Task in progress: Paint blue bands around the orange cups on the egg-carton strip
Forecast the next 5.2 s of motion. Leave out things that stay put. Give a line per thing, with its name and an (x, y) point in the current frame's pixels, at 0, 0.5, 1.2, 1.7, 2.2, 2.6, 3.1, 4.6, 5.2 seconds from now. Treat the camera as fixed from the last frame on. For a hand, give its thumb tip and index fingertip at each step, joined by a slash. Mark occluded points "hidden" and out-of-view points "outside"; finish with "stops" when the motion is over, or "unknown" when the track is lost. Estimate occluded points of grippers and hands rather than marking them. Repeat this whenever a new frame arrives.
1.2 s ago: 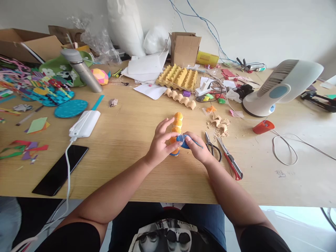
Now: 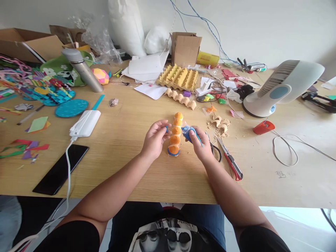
thin blue craft tool: (198, 138) (193, 144) (199, 138) (199, 143) (197, 141) (196, 141) (198, 142) (187, 143) (187, 144)
blue clay packet: (188, 133) (185, 135) (185, 139) (185, 140) (183, 138) (184, 138) (184, 141) hidden hidden
small piece of blue clay: (167, 130) (170, 133) (164, 138) (167, 142) (163, 138) hidden hidden hidden (181, 138)
left hand: (167, 126)/(166, 122) (180, 136)/(175, 132) (178, 136)/(177, 136) (182, 143)/(182, 138) (179, 137)/(178, 135) (182, 140)/(180, 141) (180, 139)/(174, 144) (176, 132)/(177, 124) (180, 136)/(181, 135)
right hand: (189, 130)/(186, 134) (180, 135)/(183, 134) (185, 138)/(192, 137) (182, 141)/(191, 140) (183, 136)/(190, 138) (181, 139)/(189, 139) (182, 137)/(191, 139) (175, 141)/(178, 135) (177, 141)/(176, 139)

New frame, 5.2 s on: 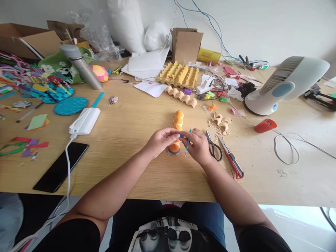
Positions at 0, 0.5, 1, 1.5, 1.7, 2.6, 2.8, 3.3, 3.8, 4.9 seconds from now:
thin blue craft tool: (188, 142) (194, 143) (192, 144) (192, 142) (193, 142) (196, 142) (199, 143) (194, 143) (197, 144) (198, 145)
left hand: (181, 134)/(182, 134) (181, 139)/(183, 135) (179, 136)/(182, 133) (180, 139)/(180, 137) (180, 141)/(179, 141) (179, 137)/(179, 138) (183, 141)/(182, 132) (179, 137)/(181, 135) (179, 136)/(177, 139) (183, 142)/(183, 134)
right hand: (178, 139)/(177, 137) (181, 137)/(179, 141) (179, 139)/(179, 141) (180, 138)/(179, 143) (180, 138)/(180, 145) (181, 135)/(184, 144) (183, 133)/(184, 144) (180, 137)/(181, 139) (182, 134)/(182, 145) (182, 136)/(184, 147)

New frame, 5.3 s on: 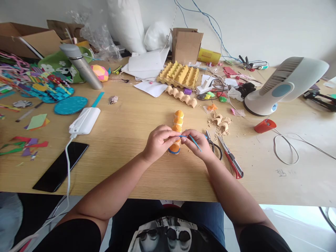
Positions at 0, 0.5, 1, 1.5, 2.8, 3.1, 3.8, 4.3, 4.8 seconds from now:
thin blue craft tool: (195, 143) (200, 143) (198, 140) (195, 139) (187, 145) stops
small piece of blue clay: (180, 136) (178, 135) (180, 132) (178, 137) (175, 142) stops
left hand: (178, 136)/(181, 135) (182, 140)/(182, 133) (176, 132)/(177, 130) (177, 136)/(178, 133) (172, 139)/(170, 139) (172, 140)/(170, 139) (172, 141)/(171, 139) (170, 140)/(169, 138) (173, 139)/(171, 137)
right hand: (180, 138)/(181, 140) (185, 133)/(183, 144) (185, 131)/(185, 140) (179, 138)/(182, 137) (176, 142)/(180, 145) (177, 142)/(180, 144) (181, 143)/(180, 141) stops

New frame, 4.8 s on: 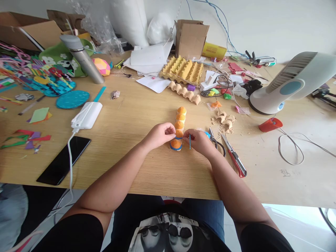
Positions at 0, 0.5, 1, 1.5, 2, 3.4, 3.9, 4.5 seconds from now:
egg-carton strip with orange cups: (180, 128) (180, 128) (180, 128) (180, 128) (179, 126) (184, 117) stops
thin blue craft tool: (190, 141) (189, 142) (188, 142) (191, 139) (195, 135) (203, 133) (204, 134) (206, 134)
small piece of blue clay: (178, 138) (177, 138) (176, 137) (177, 138) (179, 134) (183, 131) (185, 132) (186, 134)
left hand: (176, 136)/(174, 134) (172, 136)/(171, 134) (171, 136)/(170, 134) (170, 136)/(169, 132) (177, 133)/(172, 130) (182, 131)/(174, 125) stops
right hand: (184, 139)/(184, 140) (181, 138)/(183, 139) (180, 137)/(180, 138) (188, 137)/(187, 137) (185, 135)/(187, 133) (189, 131)/(196, 131) (190, 133)/(197, 132) (193, 133)/(199, 133)

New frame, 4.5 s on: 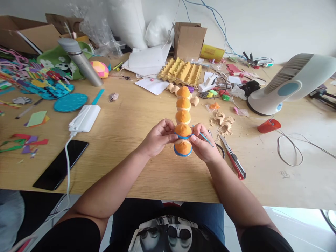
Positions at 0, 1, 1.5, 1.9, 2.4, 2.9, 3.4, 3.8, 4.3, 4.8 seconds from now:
egg-carton strip with orange cups: (183, 120) (185, 123) (183, 119) (184, 120) (184, 122) (183, 123) (183, 125) stops
small piece of blue clay: (184, 137) (184, 143) (182, 139) (182, 141) (183, 144) (182, 146) (183, 148) (183, 150) stops
left hand: (180, 136)/(171, 130) (178, 140)/(171, 133) (171, 129)/(170, 129) (176, 136)/(172, 130) (175, 134)/(170, 133) (175, 134)/(169, 134) (175, 135)/(170, 134) stops

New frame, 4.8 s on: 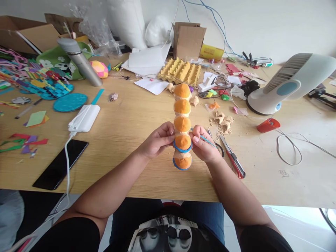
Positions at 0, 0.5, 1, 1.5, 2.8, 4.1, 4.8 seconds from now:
egg-carton strip with orange cups: (182, 126) (183, 120) (183, 120) (182, 120) (176, 120) (179, 124) (180, 124)
thin blue craft tool: (205, 139) (204, 137) (204, 136) (204, 137) (203, 132) (199, 136) (198, 137)
small piece of blue clay: (182, 150) (181, 141) (183, 140) (182, 140) (178, 138) (178, 145) (178, 144)
left hand: (175, 136)/(169, 134) (173, 135)/(169, 129) (178, 139)/(170, 130) (178, 139)/(169, 130) (172, 123)/(176, 127) (176, 128)/(178, 136) (175, 128)/(181, 133)
right hand: (193, 138)/(198, 139) (190, 140)/(198, 136) (189, 139)/(198, 134) (189, 140)/(198, 135) (197, 126)/(194, 132) (189, 137)/(190, 140) (190, 136)/(191, 141)

